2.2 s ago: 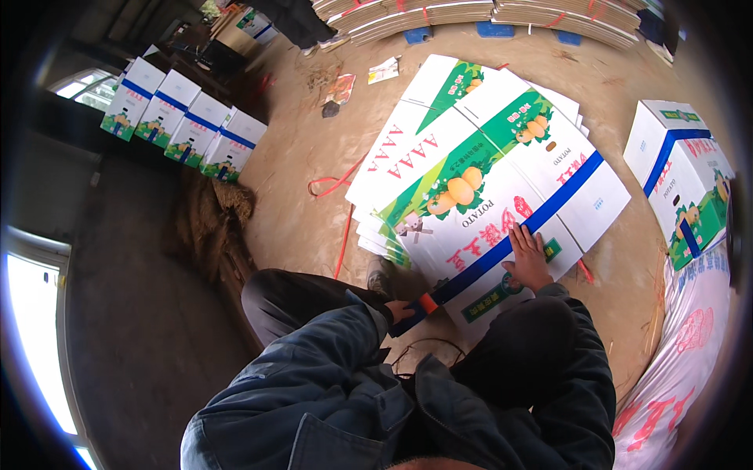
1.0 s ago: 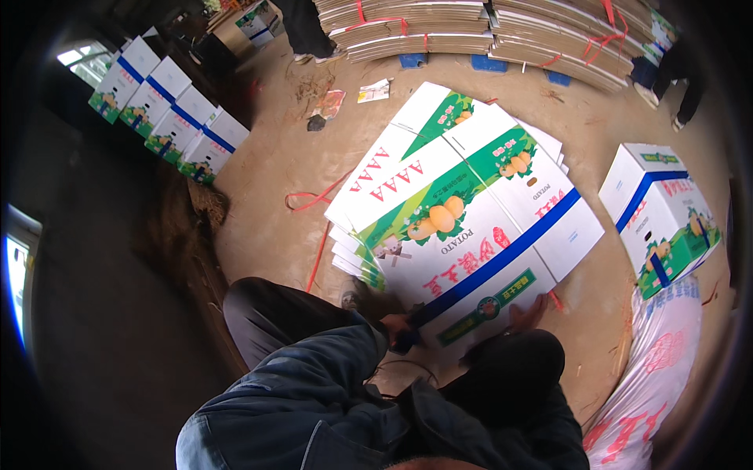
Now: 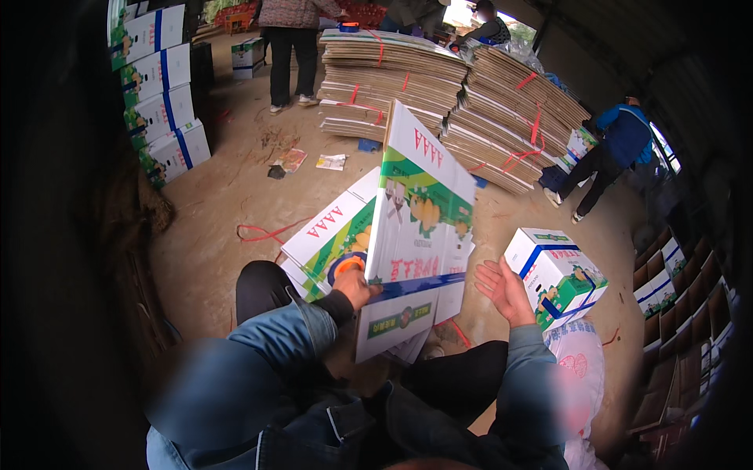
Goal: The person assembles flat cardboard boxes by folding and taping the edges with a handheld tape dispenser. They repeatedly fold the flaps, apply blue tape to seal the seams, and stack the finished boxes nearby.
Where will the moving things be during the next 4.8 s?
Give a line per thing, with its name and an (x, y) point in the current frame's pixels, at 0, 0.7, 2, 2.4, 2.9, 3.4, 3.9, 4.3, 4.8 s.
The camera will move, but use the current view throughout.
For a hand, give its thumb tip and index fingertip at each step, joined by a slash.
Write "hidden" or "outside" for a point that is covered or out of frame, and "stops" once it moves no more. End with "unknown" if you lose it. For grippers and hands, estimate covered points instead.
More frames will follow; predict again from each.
blue and orange tape dispenser: (349, 269) (377, 324) (374, 199) (388, 157) (366, 137) (342, 178) (337, 183) (347, 179) (347, 174)
white and green potato box: (418, 229) (492, 307) (432, 272) (428, 272) (429, 238) (429, 247) (437, 244) (444, 249) (447, 257)
left hand: (379, 287)/(371, 280) (383, 367)/(396, 352) (398, 207)/(397, 206) (445, 166)/(420, 163) (345, 192)/(379, 166) (355, 232)/(368, 197) (369, 231)/(372, 193) (386, 220)/(382, 187) (384, 213)/(379, 180)
right hand: (503, 256)/(485, 263) (569, 229)/(558, 233) (445, 189)/(433, 191) (438, 195)/(428, 192) (564, 189)/(559, 197) (518, 184)/(514, 189) (561, 274)/(551, 251) (462, 266)/(458, 256) (453, 159)/(469, 142)

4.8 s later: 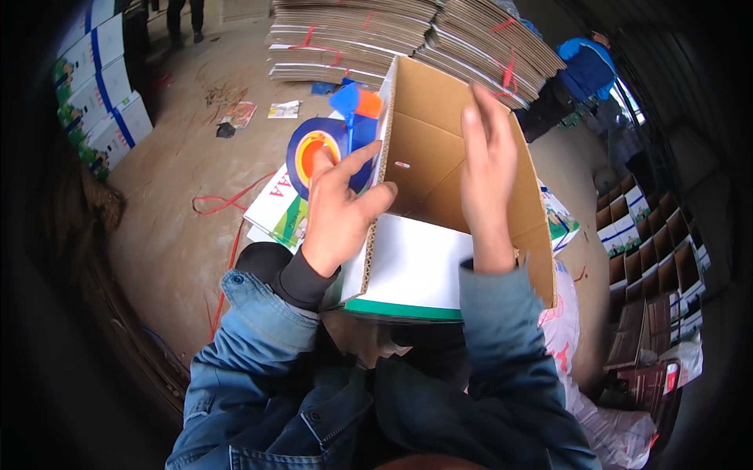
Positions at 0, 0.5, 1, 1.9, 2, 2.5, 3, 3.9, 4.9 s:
blue and orange tape dispenser: (332, 143) (332, 143) (371, 110) (442, 184) (447, 181) (402, 118) (401, 177) (334, 166) (484, 145)
white and green potato box: (435, 217) (435, 203) (414, 219) (414, 238) (419, 240) (400, 222) (374, 220) (392, 217) (389, 226)
left hand: (386, 193)/(373, 148) (384, 197)/(369, 151) (410, 163)/(401, 133) (409, 229)/(432, 221) (416, 221)/(444, 216) (400, 159)/(418, 140) (388, 232)/(414, 212) (329, 218)/(346, 206) (469, 182)/(475, 121)
right hand: (464, 122)/(476, 101) (443, 87)/(451, 98) (418, 147)/(412, 159) (558, 239)/(552, 222) (549, 181)/(533, 170) (470, 108)/(465, 109) (393, 125)/(412, 114) (464, 163)/(480, 166) (474, 140)/(468, 142)

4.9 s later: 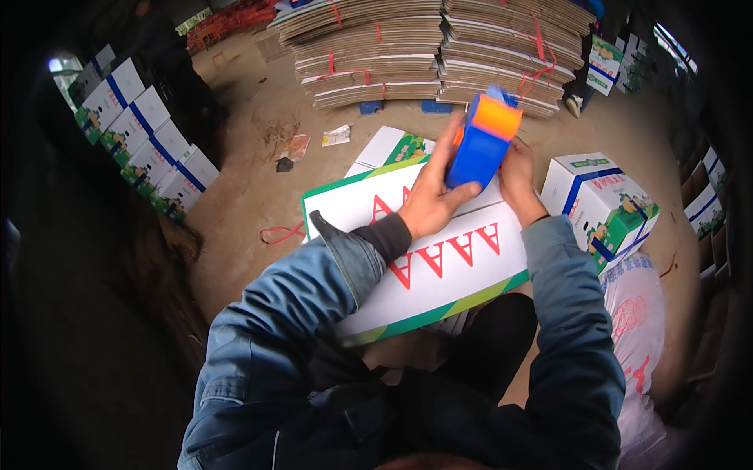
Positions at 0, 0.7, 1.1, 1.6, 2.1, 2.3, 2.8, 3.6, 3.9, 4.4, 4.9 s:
blue and orange tape dispenser: (482, 143) (487, 175) (489, 178) (494, 181) (484, 171) (495, 180) (502, 186) (506, 186) (516, 188) (413, 207) (248, 275)
white and green potato box: (418, 247) (431, 243) (433, 239) (434, 237) (440, 245) (440, 245) (440, 245) (440, 245) (430, 245) (445, 241) (432, 235)
left hand: (476, 192)/(462, 117) (486, 211)/(470, 143) (489, 218)/(479, 151) (490, 217)/(485, 154) (464, 173)/(468, 144) (471, 177)/(480, 159) (475, 176)/(482, 162) (490, 180)/(494, 167) (509, 184)/(508, 171) (378, 178)/(390, 172) (207, 260)/(220, 262)
right hand: (498, 134)/(491, 139) (520, 149)/(506, 143) (523, 156)/(516, 135) (529, 159)/(523, 152) (596, 108)/(594, 109) (567, 144)/(565, 147) (533, 185)/(531, 188) (544, 174)/(532, 194) (535, 173)/(529, 179) (522, 157)/(521, 176) (524, 156)/(527, 172)

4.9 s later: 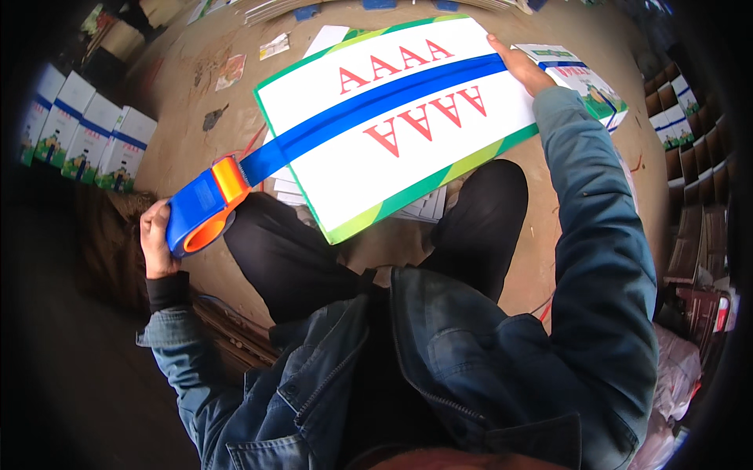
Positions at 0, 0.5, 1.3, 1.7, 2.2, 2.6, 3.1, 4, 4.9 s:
blue and orange tape dispenser: (207, 207) (244, 205) (228, 110) (226, 88) (186, 161) (316, 224) (352, 237) (369, 283) (375, 260)
white and green potato box: (394, 117) (396, 119) (395, 95) (363, 103) (375, 130) (376, 112) stops
left hand: (161, 208)/(176, 204) (221, 196)/(222, 199) (281, 113)/(272, 113) (212, 93)/(200, 101) (163, 182)/(157, 170) (273, 257)/(252, 204) (317, 268)/(294, 220) (329, 303)/(327, 250) (339, 278)/(337, 230)
right hand: (488, 35)/(489, 52) (488, 35)/(492, 55) (506, 56)/(483, 63) (479, 114)/(456, 113) (480, 189)/(464, 180) (423, 159)/(392, 148) (398, 185)/(377, 181) (418, 260)/(391, 254) (429, 221)/(407, 212)

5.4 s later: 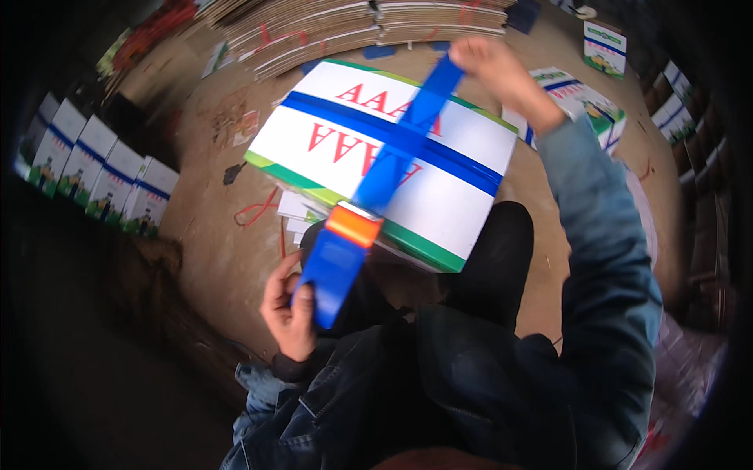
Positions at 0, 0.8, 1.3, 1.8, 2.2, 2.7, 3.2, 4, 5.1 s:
blue and orange tape dispenser: (335, 263) (323, 262) (329, 250) (328, 247) (319, 252) (317, 258) (347, 263) (326, 251) (248, 105)
white and green potato box: (386, 159) (384, 162) (376, 155) (375, 154) (379, 154) (375, 155) (373, 157) (368, 152) (414, 156)
left hand: (306, 284)/(297, 255) (300, 276)/(300, 260) (307, 267)/(311, 249) (311, 265)/(314, 248) (313, 256)/(305, 236) (324, 247)/(319, 224) (373, 246)/(358, 235) (324, 227)/(312, 212) (263, 110)/(273, 118)
right hand: (447, 53)/(443, 54) (425, 92)/(432, 98) (387, 82)/(400, 94) (392, 85)/(410, 87) (366, 102)/(386, 74) (362, 101)/(383, 74) (363, 103)/(383, 80) (414, 83)/(414, 77) (459, 200)/(418, 203)

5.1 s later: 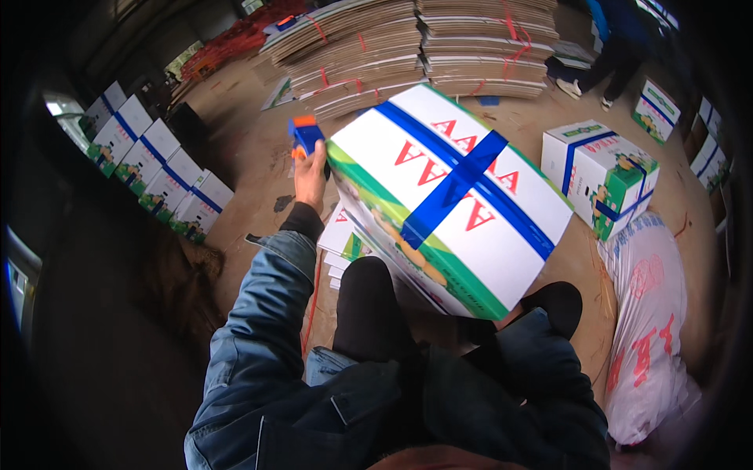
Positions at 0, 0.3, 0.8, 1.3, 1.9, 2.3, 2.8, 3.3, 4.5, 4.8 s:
blue and orange tape dispenser: (306, 136) (392, 33) (575, 30) (440, 245) (406, 251) (417, 275) (413, 293) (400, 293) (394, 315) (388, 321)
white and green potato box: (445, 200) (493, 203) (618, 174) (665, 257) stops
flat white and green potato box: (344, 237) (344, 237) (344, 237) (344, 237) (344, 237) (344, 237) (344, 237) (344, 237) (406, 205) (412, 204)
left hand: (318, 142)/(325, 151) (442, 83)/(419, 71) (575, 104)/(627, 101) (440, 270)/(448, 263) (410, 254)/(390, 247) (416, 278)/(412, 273) (410, 297)/(406, 286) (404, 286)/(398, 292) (400, 306)/(397, 310) (397, 312)/(395, 311)
right hand: (481, 241)/(445, 242) (493, 203)/(455, 190) (646, 243)/(640, 209) (537, 179)/(525, 177) (462, 269)/(465, 272) (449, 258)/(442, 267) (426, 267)/(423, 273) (416, 267)/(419, 267) (455, 278)/(466, 279) (430, 297)/(432, 302)

